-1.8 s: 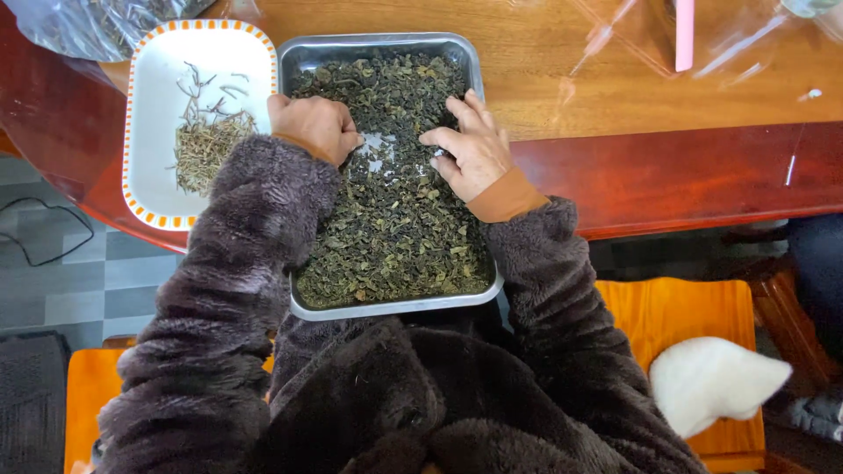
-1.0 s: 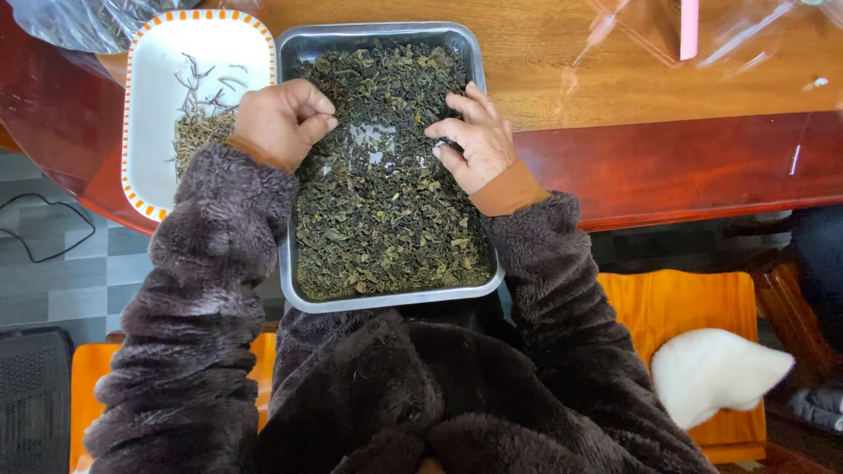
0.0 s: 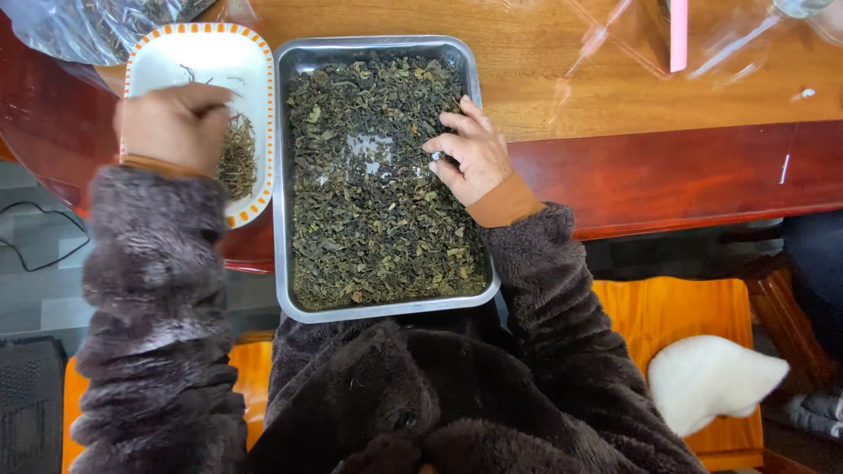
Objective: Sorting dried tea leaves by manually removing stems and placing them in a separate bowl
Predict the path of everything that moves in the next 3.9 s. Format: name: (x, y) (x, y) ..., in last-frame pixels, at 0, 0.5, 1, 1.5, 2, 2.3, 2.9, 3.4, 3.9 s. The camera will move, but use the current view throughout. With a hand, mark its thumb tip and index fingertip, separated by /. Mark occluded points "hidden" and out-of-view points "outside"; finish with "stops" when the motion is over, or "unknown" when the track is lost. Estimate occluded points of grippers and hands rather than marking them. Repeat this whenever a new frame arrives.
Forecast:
left hand: (223, 105)/(228, 95) (382, 127)/(401, 130) (371, 121)/(377, 115) (354, 113)/(354, 124) (361, 119)/(368, 108) (360, 118)/(366, 107) (389, 159)/(415, 156) (344, 163)/(364, 171) (352, 180)/(370, 174)
right hand: (435, 166)/(427, 153) (438, 167)/(431, 153) (437, 168)/(430, 153) (436, 167)/(432, 155) (438, 167)/(431, 154) (439, 167)/(433, 155) (457, 169)/(424, 162) (466, 157)/(446, 176) (441, 161)/(417, 168)

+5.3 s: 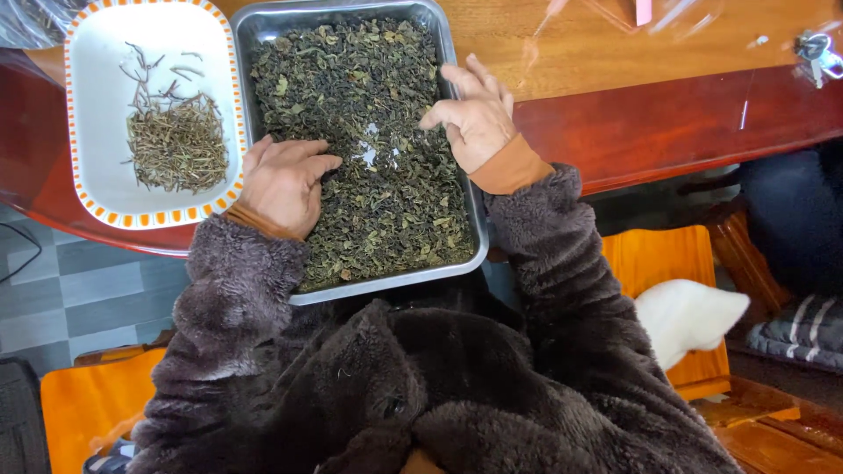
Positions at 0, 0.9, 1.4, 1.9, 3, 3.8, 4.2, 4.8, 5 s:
left hand: (313, 178)/(339, 160) (314, 179)/(342, 159) (316, 179)/(344, 160) (313, 177)/(342, 162) (308, 196)/(330, 178) (307, 197)/(333, 183) (316, 190)/(331, 185) (303, 145)/(316, 153) (362, 156)/(354, 156)
right hand: (457, 124)/(429, 133) (399, 88)/(407, 92) (387, 117)/(392, 119) (407, 112)/(388, 121) (375, 151)/(280, 155) (320, 111)/(327, 120) (390, 130)/(354, 139) (422, 160)/(404, 155) (416, 159)/(404, 150)

